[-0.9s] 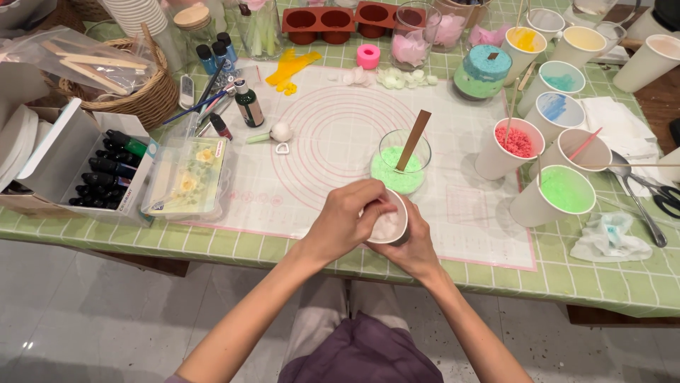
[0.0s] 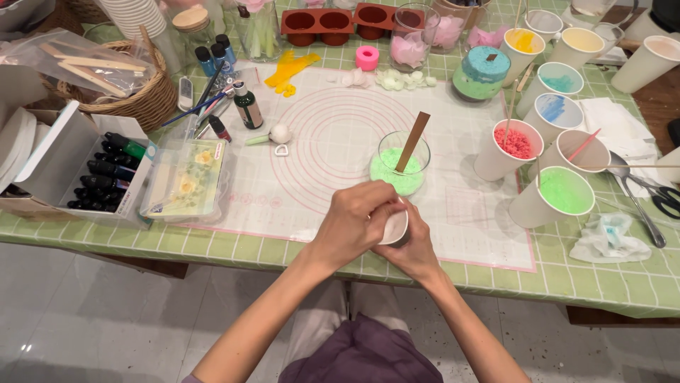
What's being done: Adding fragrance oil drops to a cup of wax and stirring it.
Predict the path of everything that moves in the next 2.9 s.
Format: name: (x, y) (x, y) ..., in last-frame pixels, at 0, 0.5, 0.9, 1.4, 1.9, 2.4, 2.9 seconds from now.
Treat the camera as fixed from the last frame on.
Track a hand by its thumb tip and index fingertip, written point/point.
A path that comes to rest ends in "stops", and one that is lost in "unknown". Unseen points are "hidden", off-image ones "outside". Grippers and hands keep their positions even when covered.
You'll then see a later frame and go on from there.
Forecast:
left hand: (392, 204)/(390, 201) (391, 211)/(386, 207) (388, 212)/(390, 208) (385, 212)/(383, 209) (372, 209)/(368, 204) (380, 218)/(380, 214) (384, 216)/(386, 212)

